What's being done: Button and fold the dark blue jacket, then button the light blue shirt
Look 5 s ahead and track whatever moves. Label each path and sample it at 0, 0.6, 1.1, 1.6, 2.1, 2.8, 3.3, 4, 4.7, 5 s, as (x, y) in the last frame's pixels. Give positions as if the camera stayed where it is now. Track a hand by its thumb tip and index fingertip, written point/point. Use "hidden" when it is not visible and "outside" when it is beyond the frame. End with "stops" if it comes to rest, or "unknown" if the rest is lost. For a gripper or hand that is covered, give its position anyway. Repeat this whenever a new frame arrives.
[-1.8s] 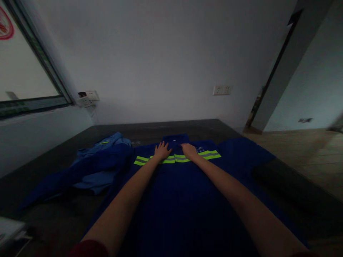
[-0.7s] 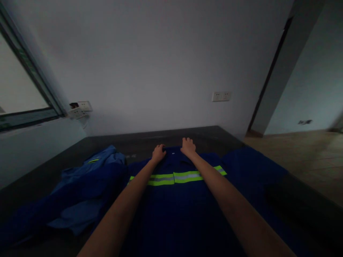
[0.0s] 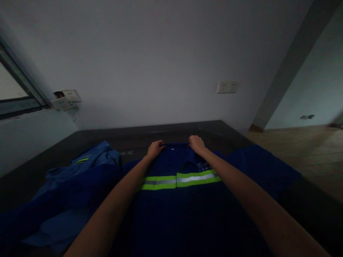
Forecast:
dark blue jacket with reflective stripe: (180, 207) (178, 209) (179, 211) (179, 212) (178, 216) (178, 218) (178, 220) (177, 217) (178, 210) (179, 210)
left hand: (165, 146)/(164, 147) (174, 149)/(176, 146) (179, 158)/(179, 160) (176, 158)/(178, 159) (170, 167)/(177, 166) (170, 182)/(177, 176) (173, 179)/(178, 172) (177, 186)/(183, 174) (178, 185)/(183, 174) (170, 158)/(172, 151)
right hand: (190, 145)/(189, 143) (186, 146)/(184, 145) (188, 148)/(182, 147) (187, 155)/(181, 155) (189, 159)/(183, 160) (186, 169)/(176, 168) (184, 175)/(178, 175) (186, 168)/(186, 153) (201, 159)/(194, 160) (185, 149)/(184, 141)

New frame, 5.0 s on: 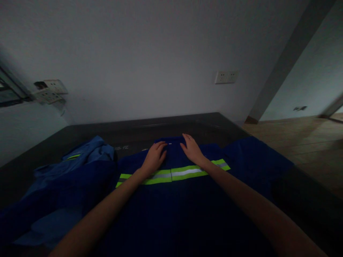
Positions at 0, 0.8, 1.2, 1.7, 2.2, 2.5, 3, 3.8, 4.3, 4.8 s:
dark blue jacket with reflective stripe: (176, 202) (177, 202) (178, 195) (176, 195) (176, 197) (175, 198) (177, 200) (176, 196) stops
left hand: (166, 152)/(168, 145) (153, 145)/(155, 142) (160, 145)/(157, 141) (160, 142)/(157, 145) (161, 141)/(160, 141) (155, 138)/(156, 136) (161, 153)/(156, 144) (148, 151)/(150, 145) (144, 152)/(143, 151) (153, 150)/(154, 145)
right hand: (182, 143)/(181, 134) (170, 142)/(168, 139) (181, 141)/(181, 136) (183, 140)/(183, 139) (182, 139)/(182, 139) (181, 135)/(183, 134) (178, 150)/(182, 142) (156, 141)/(158, 144) (156, 144)/(157, 142) (160, 142)/(157, 140)

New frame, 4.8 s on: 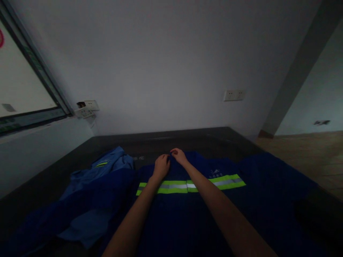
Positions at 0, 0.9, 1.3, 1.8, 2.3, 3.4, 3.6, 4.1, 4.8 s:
left hand: (168, 161)/(169, 157) (174, 167)/(172, 158) (171, 159)/(169, 154) (172, 156)/(170, 152) (172, 154)/(170, 156) (166, 161)/(167, 161) (162, 161)/(159, 163) (159, 161)/(155, 163) (171, 154)/(170, 150)
right hand: (174, 154)/(171, 152) (194, 163)/(197, 156) stops

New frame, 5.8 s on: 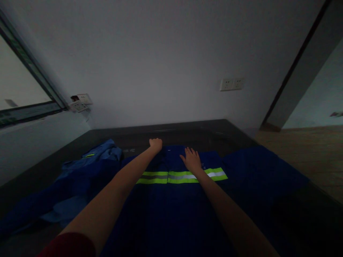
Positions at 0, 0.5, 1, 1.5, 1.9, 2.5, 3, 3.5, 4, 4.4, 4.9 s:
dark blue jacket with reflective stripe: (170, 206) (170, 205) (171, 208) (172, 211) (171, 214) (170, 210) (169, 213) (168, 217) (168, 218) (168, 228) (166, 224)
left hand: (161, 145)/(161, 145) (151, 141)/(152, 142) (163, 158)/(161, 150) (164, 162)/(169, 155) (166, 171)/(169, 170) (159, 177)/(163, 164) (166, 180)/(171, 168) (164, 180)/(168, 169) (164, 180)/(170, 170) (160, 180)/(166, 170) (158, 183)/(161, 171)

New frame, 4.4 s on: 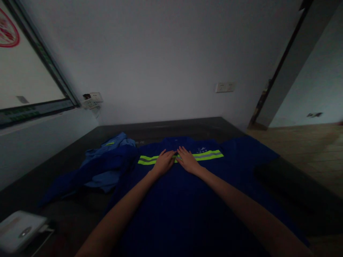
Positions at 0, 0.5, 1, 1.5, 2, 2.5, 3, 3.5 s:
dark blue jacket with reflective stripe: (181, 191) (178, 190) (178, 191) (176, 192) (177, 191) (175, 191) (174, 191) (172, 188)
left hand: (173, 159)/(177, 151) (171, 162)/(172, 154) (165, 157)/(170, 152) (64, 173)/(64, 176) (74, 175)/(64, 183) unknown
right hand: (176, 158)/(176, 149) (173, 160)/(177, 153) (174, 160)/(178, 152) (145, 164)/(146, 154) (131, 175)/(135, 164) unknown

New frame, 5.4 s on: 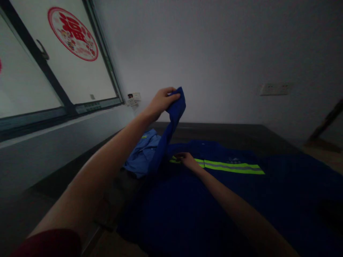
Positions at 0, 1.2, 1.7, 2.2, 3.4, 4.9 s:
dark blue jacket with reflective stripe: (202, 196) (202, 195) (204, 195) (202, 196) (196, 194) (194, 194)
light blue shirt: (144, 153) (144, 153) (144, 153) (144, 153) (133, 148) (131, 149)
left hand: (179, 96)/(181, 96) (153, 169)/(157, 159) (152, 172)/(162, 161) (149, 173)/(157, 162) (144, 162)/(146, 157) (148, 175)/(152, 171)
right hand: (177, 157)/(173, 155) (269, 159)/(264, 148) (275, 203)/(265, 190) (278, 197)/(279, 193) (175, 147)/(172, 147) (167, 145)/(167, 143)

